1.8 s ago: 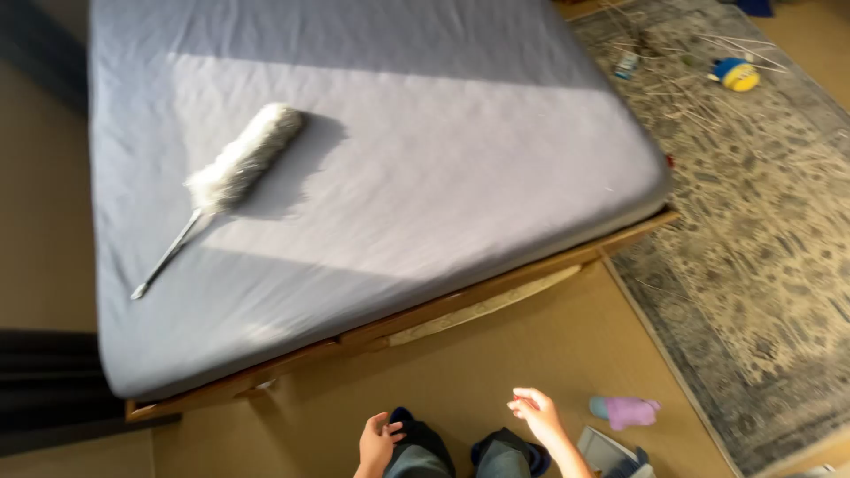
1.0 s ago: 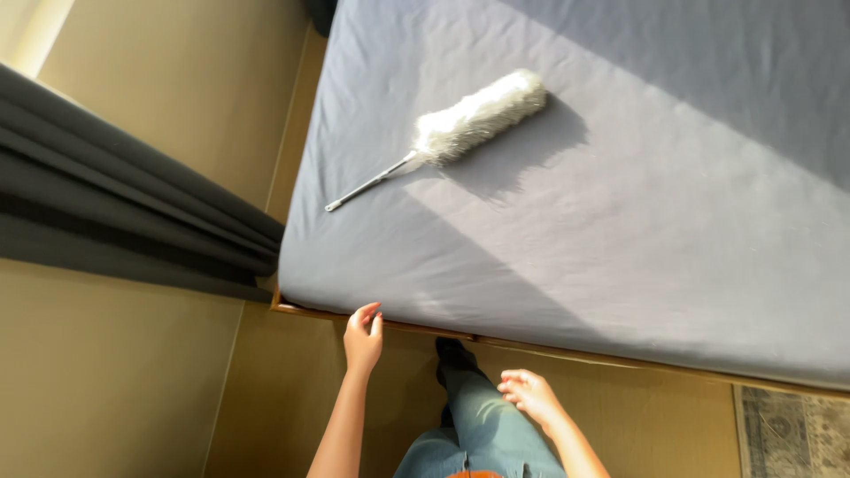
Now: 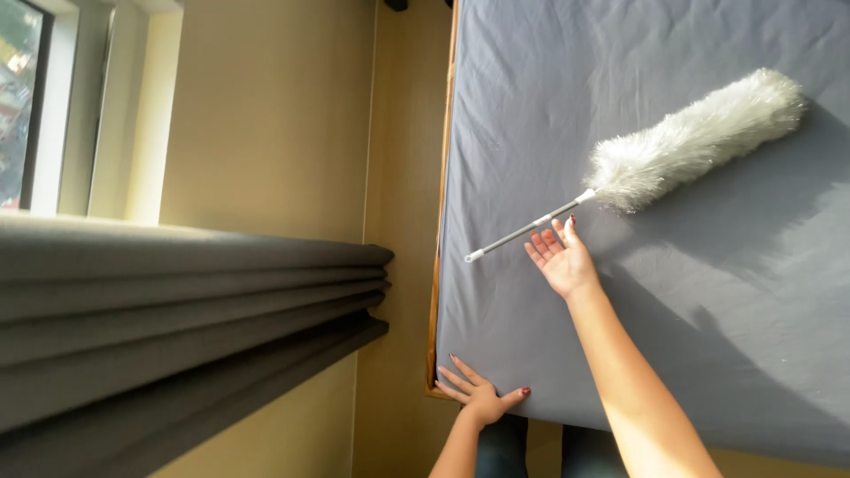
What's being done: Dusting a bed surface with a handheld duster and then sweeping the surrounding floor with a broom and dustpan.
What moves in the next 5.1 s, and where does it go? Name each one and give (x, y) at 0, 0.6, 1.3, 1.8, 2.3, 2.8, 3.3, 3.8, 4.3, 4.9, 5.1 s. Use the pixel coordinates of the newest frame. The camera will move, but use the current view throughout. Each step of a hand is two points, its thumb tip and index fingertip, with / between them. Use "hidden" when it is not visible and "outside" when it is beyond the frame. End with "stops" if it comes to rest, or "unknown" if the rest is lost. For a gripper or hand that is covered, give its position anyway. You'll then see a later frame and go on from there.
white fluffy duster with gray handle: (643, 166) (635, 165) (808, 257) (439, 394) outside (634, 417) outside outside outside outside outside
left hand: (525, 391)/(448, 362) (527, 393)/(453, 367) (521, 388)/(446, 362) (511, 394)/(457, 358) (515, 390)/(438, 357) (489, 366)/(441, 354) (734, 423)/(718, 369) (810, 472)/(775, 364) (795, 469)/(757, 361) (848, 466)/(784, 380) outside
right hand: (571, 221)/(555, 228) (547, 208)/(532, 225) (749, 368)/(754, 351) (521, 420)/(503, 409) outside outside outside outside outside outside outside

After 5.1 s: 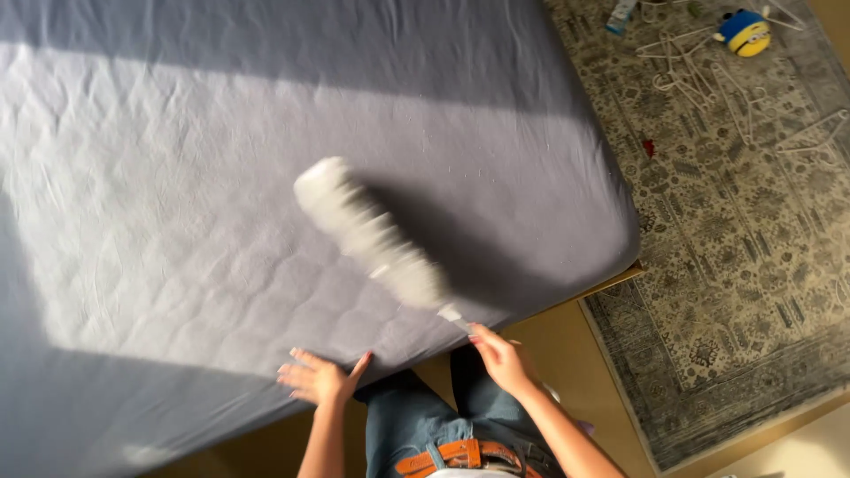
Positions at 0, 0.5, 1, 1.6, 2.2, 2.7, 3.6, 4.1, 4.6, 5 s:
white fluffy duster with gray handle: (405, 272) (683, 247) (397, 340) (568, 218) (712, 159) (655, 201) (618, 162) outside outside outside
left hand: (369, 358)/(290, 352) (445, 345)/(375, 318) (452, 342)/(380, 312) (455, 348)/(383, 319) (558, 277)/(499, 295) (595, 244)/(569, 240) (642, 223)/(570, 244) (574, 117)/(558, 167) (581, 36)/(551, 85) outside/(478, 48)
right hand: (478, 343)/(473, 331) (645, 288)/(635, 293) (497, 337)/(486, 329) (578, 306)/(576, 296) (776, 216)/(771, 206) (766, 220)/(751, 208) (669, 101)/(654, 107) outside outside outside

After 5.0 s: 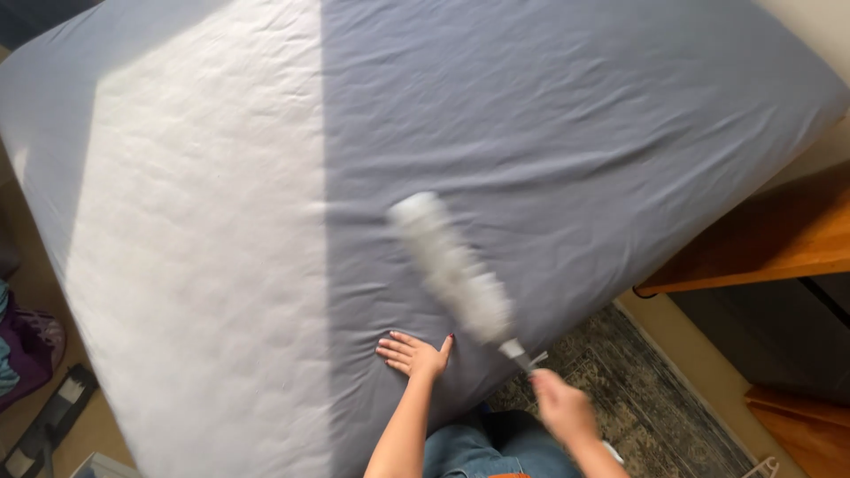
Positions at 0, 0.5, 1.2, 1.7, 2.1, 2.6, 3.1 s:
white fluffy duster with gray handle: (478, 305) (486, 264) (549, 238) (704, 206) (605, 199) (503, 305) (750, 93)
left hand: (451, 337)/(389, 332) (452, 347)/(398, 325) (557, 283)/(498, 280) (593, 310)/(524, 283) (585, 326)/(525, 289) (576, 333)/(531, 295) (557, 269)/(520, 275)
right hand: (539, 381)/(534, 374) (566, 300)/(558, 293) (638, 266)/(623, 255) (733, 282)/(724, 281) (633, 274)/(626, 274) (591, 300)/(577, 298) (746, 162)/(742, 160)

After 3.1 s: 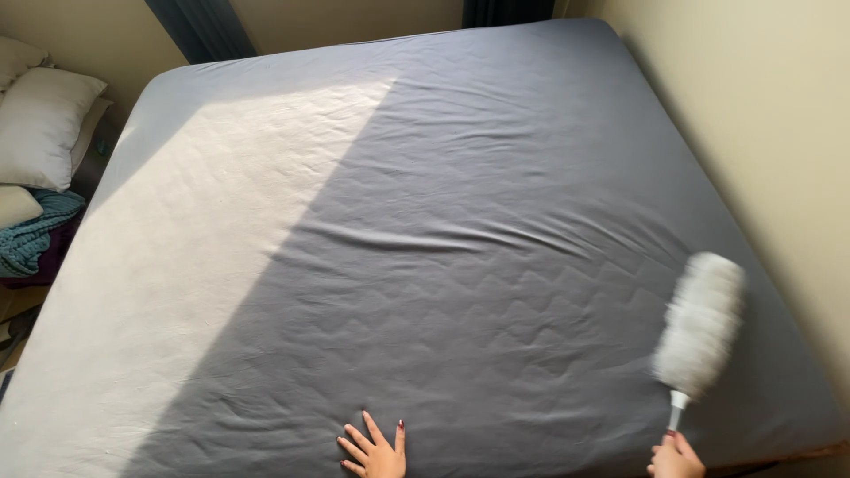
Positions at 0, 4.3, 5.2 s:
white fluffy duster with gray handle: (689, 358) (621, 268) outside
right hand: (659, 430)/(660, 425) (620, 352)/(615, 336) outside

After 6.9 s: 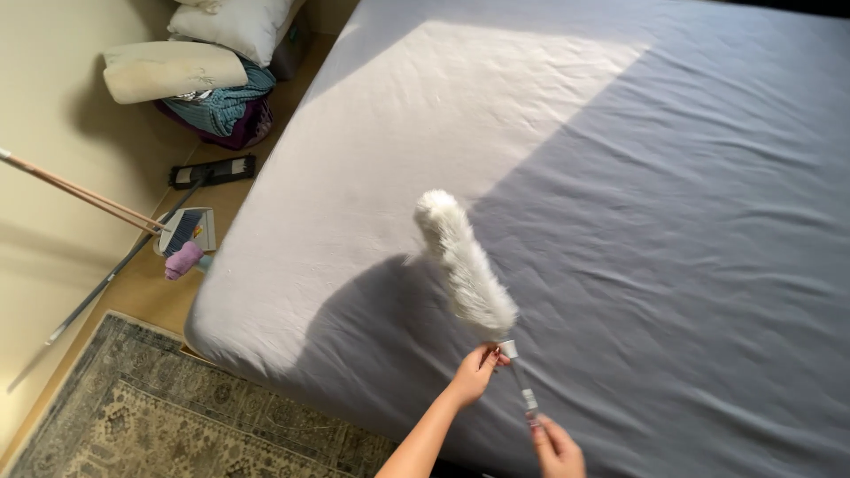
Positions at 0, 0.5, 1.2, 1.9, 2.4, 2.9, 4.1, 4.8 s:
white fluffy duster with gray handle: (486, 303) (657, 278) (553, 166) (279, 261) (508, 299) hidden (583, 411) outside
left hand: (490, 350)/(500, 350) (403, 376)/(374, 322) (395, 378)/(377, 337) (389, 342)/(385, 324) (419, 378)/(385, 328) (459, 397)/(435, 355) outside/(530, 435) outside/(539, 441)
right hand: (538, 428)/(538, 412) (576, 329)/(597, 321) (533, 257)/(539, 246) (368, 304)/(350, 290) (551, 409)/(548, 397) unknown

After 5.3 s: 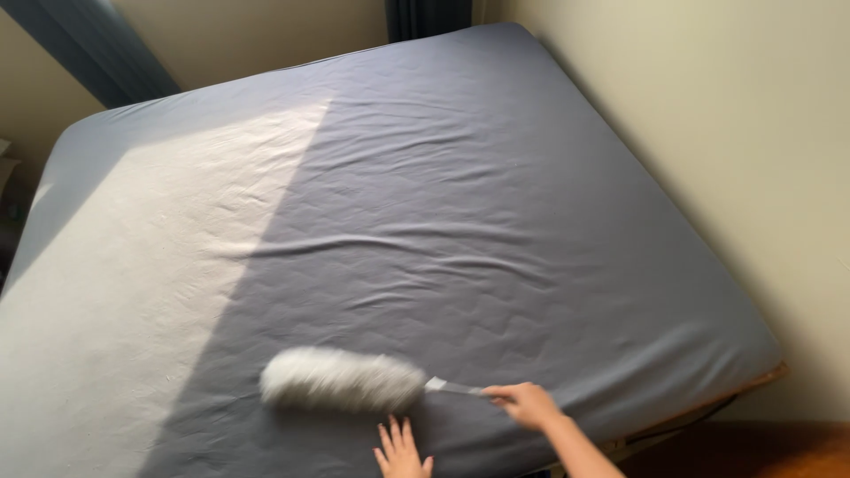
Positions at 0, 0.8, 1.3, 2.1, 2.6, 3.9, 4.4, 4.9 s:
white fluffy duster with gray handle: (389, 382) (437, 297) (634, 193) (522, 301) (688, 279) (435, 401) outside (488, 450)
left hand: (433, 461)/(401, 416) (526, 386)/(504, 341) (527, 383)/(501, 345) (537, 394)/(504, 349) (528, 399)/(507, 350) outside outside outside
right hand: (498, 403)/(487, 392) (533, 340)/(522, 334) (655, 268)/(654, 259) (623, 332)/(616, 330) (657, 362)/(657, 371) outside outside (565, 464)/(567, 470)

